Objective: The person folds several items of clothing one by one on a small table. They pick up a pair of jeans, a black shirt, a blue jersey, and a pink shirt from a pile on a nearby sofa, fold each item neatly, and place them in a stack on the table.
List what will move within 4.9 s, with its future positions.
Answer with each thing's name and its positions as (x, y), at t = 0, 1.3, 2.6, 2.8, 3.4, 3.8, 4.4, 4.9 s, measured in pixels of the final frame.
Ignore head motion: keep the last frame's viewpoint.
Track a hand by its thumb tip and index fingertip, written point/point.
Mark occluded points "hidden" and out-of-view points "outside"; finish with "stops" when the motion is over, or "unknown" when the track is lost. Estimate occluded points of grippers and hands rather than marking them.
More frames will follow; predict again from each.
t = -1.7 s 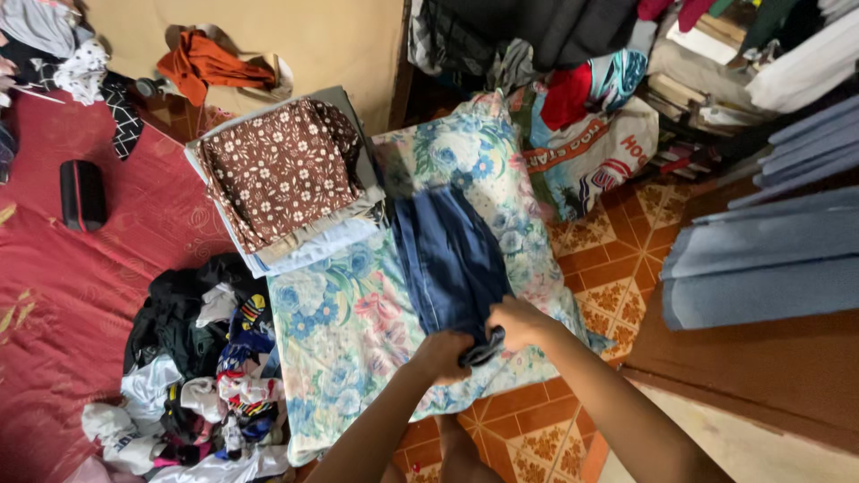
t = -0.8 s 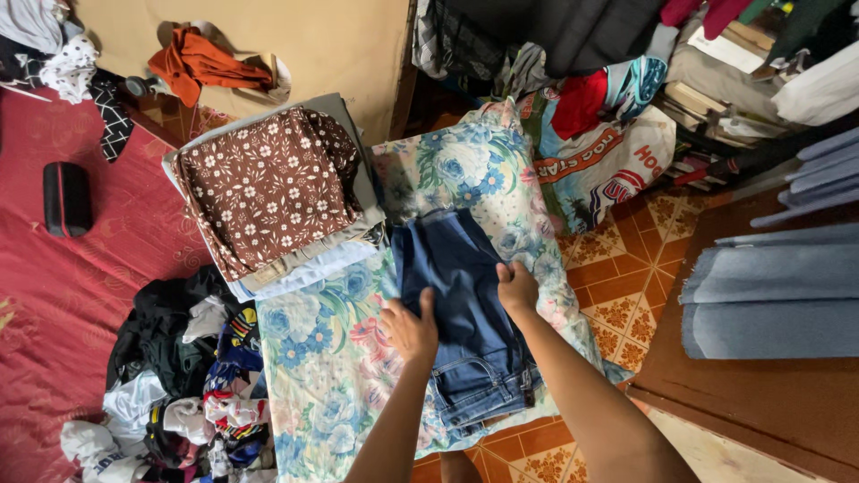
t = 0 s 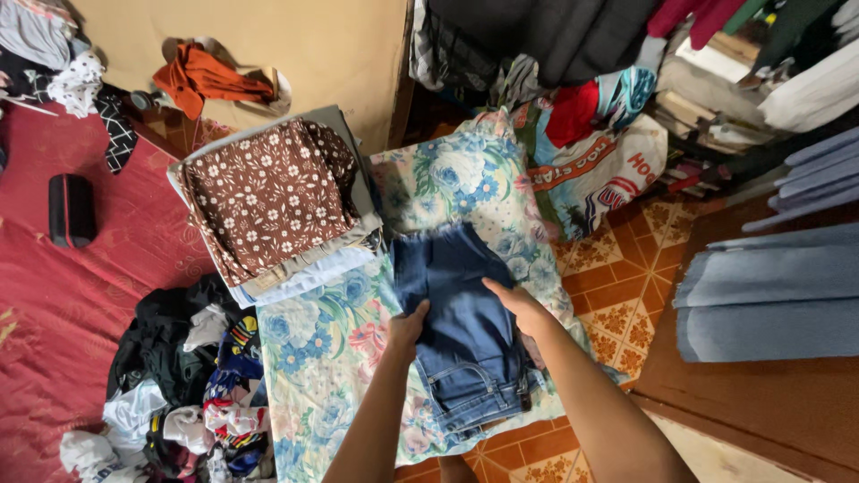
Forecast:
blue denim jeans: (460, 326) (466, 336) (457, 327) (456, 322) (454, 329) (454, 328) (448, 336) (346, 307)
left hand: (428, 300)/(415, 314) (414, 326)/(410, 331) (409, 315)/(405, 323) (408, 312)/(404, 322) (448, 318)/(428, 293) (464, 327)/(452, 298) (424, 328)/(413, 334) (312, 295)/(313, 299)
right hand: (482, 279)/(506, 293) (503, 325)/(519, 325) (498, 284)/(503, 286) (492, 274)/(495, 278) (457, 332)/(468, 288) (460, 327)/(467, 289) (470, 294)/(477, 303) (391, 229)/(398, 231)

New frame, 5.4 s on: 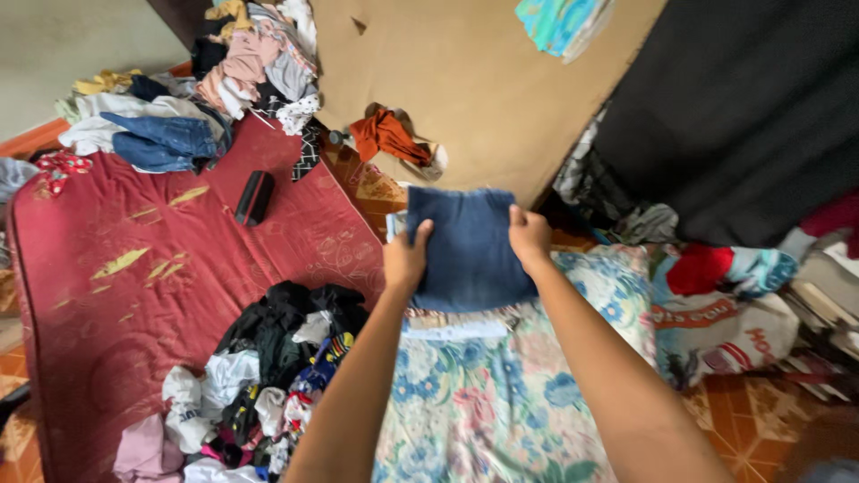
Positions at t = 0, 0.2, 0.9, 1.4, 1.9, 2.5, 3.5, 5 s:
blue denim jeans: (467, 250) (464, 263) (474, 255) (457, 262) (444, 281) (444, 281) hidden hidden
bunch of clothes with blue jersey and striped garment: (317, 376) (317, 376) (317, 376) (317, 376) (317, 376) (317, 376) (324, 383) (285, 319)
left hand: (426, 224)/(415, 238) (424, 234)/(417, 254) (439, 235)/(424, 223) (430, 242)/(416, 230) (380, 306)/(365, 302) (260, 422)/(261, 424) (344, 378)/(345, 367) (263, 352)/(251, 350)
right hand: (513, 207)/(515, 224) (514, 229)/(517, 241) (486, 229)/(486, 213) (479, 237)/(478, 219) (436, 252)/(438, 229) (287, 372)/(294, 373) (349, 375)/(352, 368) (320, 313)/(316, 315)

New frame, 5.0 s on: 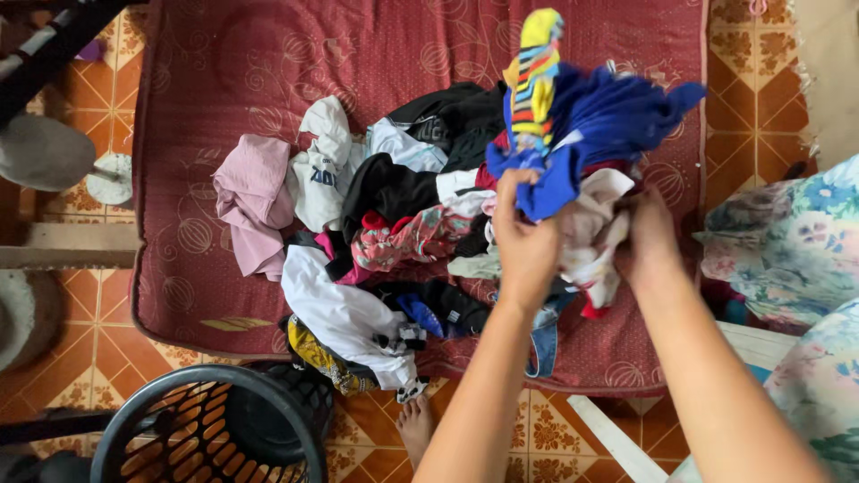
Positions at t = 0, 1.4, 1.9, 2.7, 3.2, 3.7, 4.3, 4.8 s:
black shirt with yellow trim: (387, 192) (387, 192) (387, 192) (463, 275) (372, 275) (514, 277) (690, 366) outside
bunch of clothes with blue jersey and striped garment: (584, 154) (564, 166) stops
plain white garment: (342, 317) (471, 249) (446, 336) stops
left hand: (570, 203)/(548, 181) (466, 267)/(447, 278) (371, 213)/(344, 205) (525, 329)/(515, 328) (436, 331)/(418, 311) (514, 382)/(517, 378) (644, 439)/(621, 389) outside
right hand: (635, 187)/(617, 181) (514, 258)/(533, 250) (469, 237)/(473, 237) (496, 268)/(511, 259) (398, 314)/(393, 274) (591, 305)/(576, 296) outside/(800, 382) outside

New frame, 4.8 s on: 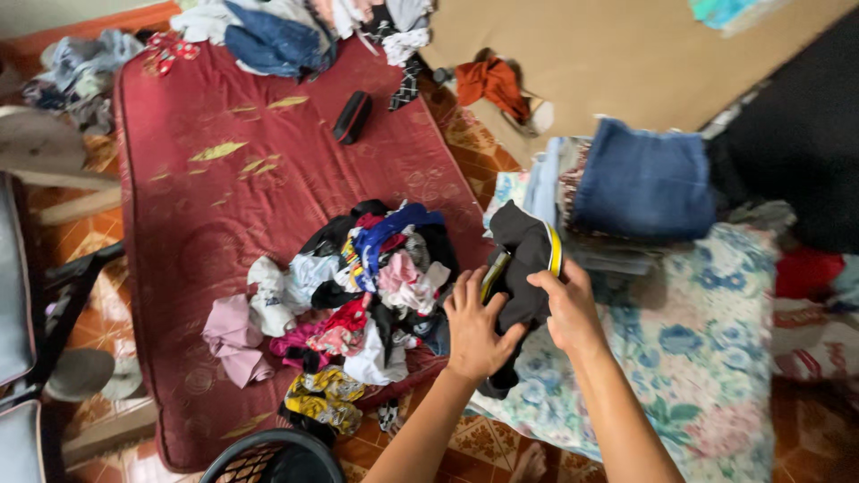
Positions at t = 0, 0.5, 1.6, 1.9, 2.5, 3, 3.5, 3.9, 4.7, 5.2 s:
black shirt with yellow trim: (519, 275) (611, 294) (848, 290) outside (727, 267) (711, 323) (708, 260) (760, 260) (645, 364) (646, 360)
left hand: (526, 328)/(505, 297) (595, 294)/(597, 271) (780, 246)/(782, 246) outside (791, 165)/(757, 200) (682, 271)/(667, 265) (653, 153)/(652, 157) (657, 230)/(638, 225) (530, 369)/(516, 371) (673, 428)/(673, 404)
right hand: (534, 276)/(534, 259) (675, 303)/(675, 296) outside outside (855, 302)/(851, 289) (855, 306)/(812, 299) outside outside (739, 449)/(737, 461) (668, 421)/(672, 389)

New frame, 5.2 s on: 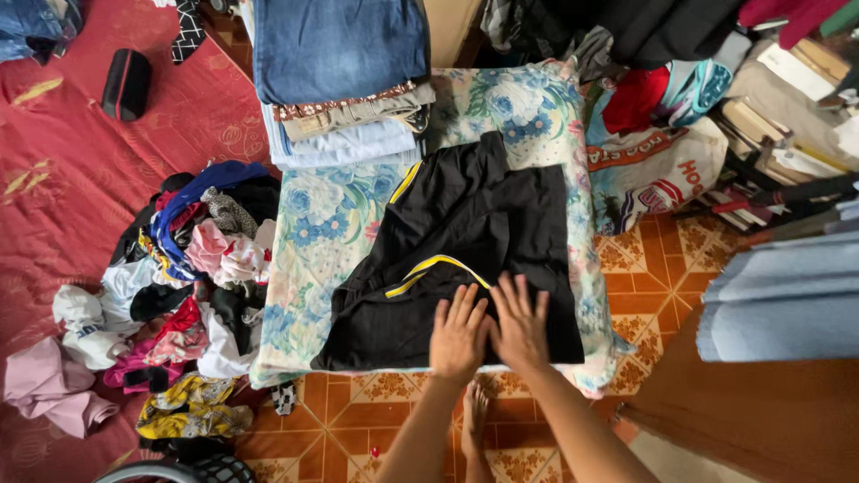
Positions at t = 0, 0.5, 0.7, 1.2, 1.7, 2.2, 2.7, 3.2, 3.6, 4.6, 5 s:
black shirt with yellow trim: (459, 262) (466, 260) (475, 258) (469, 266) (468, 269) (452, 279) (437, 289) (438, 278) (438, 278) (441, 266) (442, 267)
left hand: (488, 320)/(483, 296) (410, 299)/(403, 282) (518, 307)/(515, 298) (508, 277)/(502, 254) (482, 332)/(480, 303) (329, 360)/(318, 360) (317, 379)/(322, 380) (437, 352)/(436, 326) (360, 325)/(347, 308) (388, 311)/(371, 301) (383, 265)/(377, 277)
right hand: (503, 312)/(498, 279) (546, 276)/(557, 261) (555, 264)/(565, 256) (571, 259)/(571, 261) (521, 305)/(528, 272) (432, 394)/(419, 345) (416, 377)/(392, 355) (440, 352)/(446, 313) (483, 295)/(499, 259) (440, 327)/(463, 330) (475, 275)/(487, 277)

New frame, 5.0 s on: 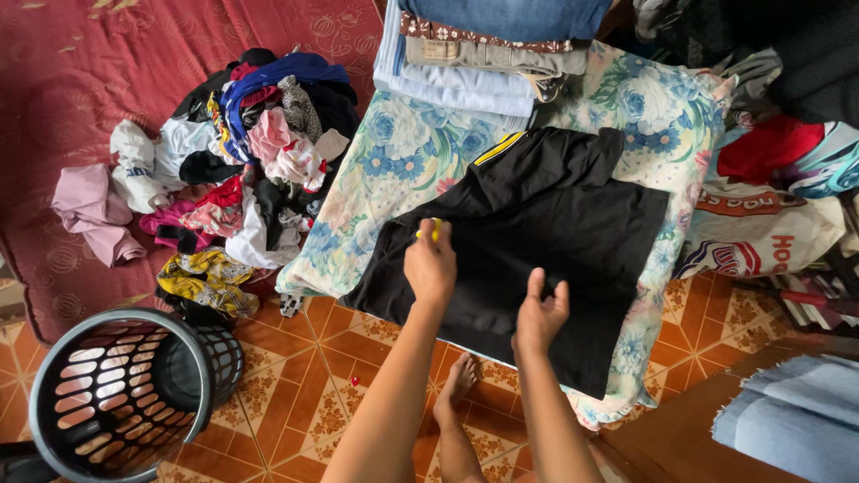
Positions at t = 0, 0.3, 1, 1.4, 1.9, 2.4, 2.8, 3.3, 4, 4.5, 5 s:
left hand: (452, 224)/(439, 233) (462, 219)/(434, 213) (467, 255)/(469, 226) (475, 202)/(472, 179) (468, 195)/(465, 175) (524, 205)/(516, 182) (490, 228)/(486, 198) (461, 236)/(468, 214) (493, 305)/(494, 281) (463, 285)/(457, 254) (486, 199)/(476, 202)
right hand: (539, 269)/(548, 275) (544, 266)/(552, 260) (545, 281)/(544, 261) (537, 234)/(554, 219) (550, 223)/(560, 226) (542, 230)/(562, 205) (508, 252)/(530, 215) (531, 259)/(540, 252) (482, 318)/(491, 282) (515, 305)/(548, 276) (589, 262)/(608, 241)

